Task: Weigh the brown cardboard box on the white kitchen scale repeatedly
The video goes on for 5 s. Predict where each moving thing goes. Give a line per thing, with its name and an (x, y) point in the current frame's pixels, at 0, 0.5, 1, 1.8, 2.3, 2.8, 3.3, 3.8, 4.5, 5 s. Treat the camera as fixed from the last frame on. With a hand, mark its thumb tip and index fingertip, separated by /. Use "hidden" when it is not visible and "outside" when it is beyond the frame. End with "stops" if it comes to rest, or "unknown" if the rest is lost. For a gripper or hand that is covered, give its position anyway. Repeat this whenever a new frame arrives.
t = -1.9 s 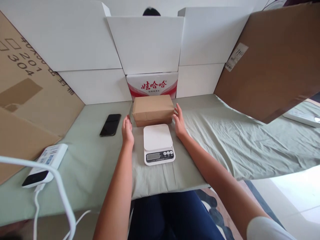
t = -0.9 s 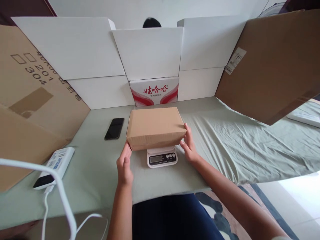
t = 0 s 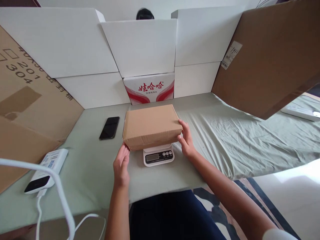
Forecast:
small brown cardboard box: (151, 127) (152, 126) (151, 104) (152, 111) (152, 107) (151, 128) (152, 127) (153, 126) (154, 111) (153, 112)
left hand: (126, 153)/(125, 141) (127, 154)/(126, 140) (132, 120)/(132, 114) (128, 122)/(129, 118) (132, 126)/(133, 118) (128, 156)/(127, 142) (129, 154)/(126, 140) (131, 156)/(128, 140) (138, 124)/(137, 119) (133, 123)/(136, 118)
right hand: (178, 136)/(177, 120) (179, 135)/(177, 119) (173, 110)/(172, 98) (170, 114)/(172, 104) (171, 119)/(176, 103) (176, 139)/(177, 121) (176, 138)/(178, 121) (178, 137)/(178, 119) (169, 115)/(172, 106) (168, 117)/(171, 106)

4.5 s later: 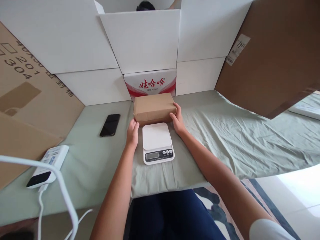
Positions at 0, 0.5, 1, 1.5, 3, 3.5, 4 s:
small brown cardboard box: (154, 109) (154, 109) (150, 110) (152, 124) (152, 109) (152, 110) (152, 104)
left hand: (138, 121)/(137, 116) (133, 120)/(136, 116) (124, 139)/(124, 125) (122, 152)/(124, 138) unknown
right hand: (170, 113)/(173, 103) (169, 115)/(172, 103) (173, 126)/(176, 108) (175, 136)/(177, 118) (168, 115)/(171, 103) (169, 116)/(172, 103) (171, 118)/(177, 101)

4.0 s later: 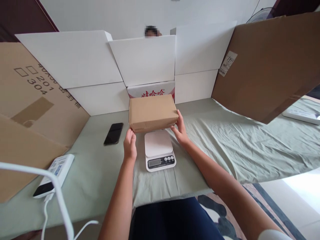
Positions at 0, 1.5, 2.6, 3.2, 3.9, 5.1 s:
small brown cardboard box: (153, 113) (155, 132) (155, 132) (155, 132) (155, 132) (152, 112)
right hand: (171, 126)/(176, 110) (181, 141)/(183, 124) (186, 128)/(183, 125) (185, 129)/(182, 127) (182, 126)/(179, 128) (170, 117)/(171, 107)

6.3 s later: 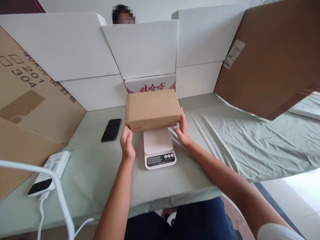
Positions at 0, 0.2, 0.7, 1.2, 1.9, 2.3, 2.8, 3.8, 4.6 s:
small brown cardboard box: (153, 110) (157, 125) (157, 130) (157, 129) (152, 107) (155, 113) stops
left hand: (131, 132)/(130, 122) (129, 154)/(128, 140) (130, 156)/(130, 143) (118, 158)/(128, 141) (119, 117)/(130, 115) (130, 121)/(137, 120) (109, 128)/(125, 118) (115, 129)/(125, 122) (115, 129)/(123, 122)
right hand: (173, 128)/(179, 109) (182, 143)/(187, 122) (180, 142)/(185, 122) (185, 140)/(188, 121) (172, 115)/(173, 100) (170, 117)/(174, 105) (172, 118)/(176, 107) (187, 113)/(183, 109) (193, 112)/(187, 110)

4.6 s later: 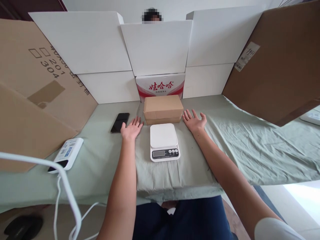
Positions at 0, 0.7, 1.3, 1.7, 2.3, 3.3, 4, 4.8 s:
small brown cardboard box: (163, 109) (163, 109) (163, 109) (163, 109) (163, 106) (165, 126) stops
left hand: (124, 122)/(132, 116) (128, 120)/(127, 127) (114, 122)/(123, 118) (117, 117)/(126, 111) unknown
right hand: (200, 112)/(194, 110) (193, 110)/(197, 120) (197, 110)/(194, 113) (193, 110)/(194, 105) (177, 118)/(181, 103) (183, 140)/(192, 120) (188, 137)/(194, 118) (197, 130)/(197, 133)

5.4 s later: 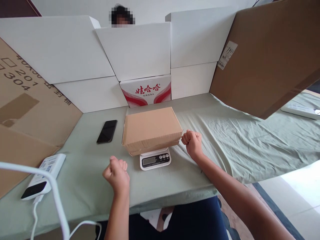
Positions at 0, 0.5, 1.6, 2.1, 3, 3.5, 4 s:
small brown cardboard box: (151, 131) (151, 131) (153, 130) (147, 108) (149, 114) stops
left hand: (116, 153)/(114, 172) (118, 152)/(114, 172) (122, 140)/(123, 141) (118, 122)/(123, 117) (121, 120)/(128, 121) (126, 121)/(130, 122) (131, 121)/(132, 120)
right hand: (184, 132)/(193, 140) (185, 129)/(193, 138) (186, 127)/(183, 129) (168, 113)/(170, 100) (169, 114)/(171, 108) (164, 118)/(164, 110) (163, 118)/(163, 111)

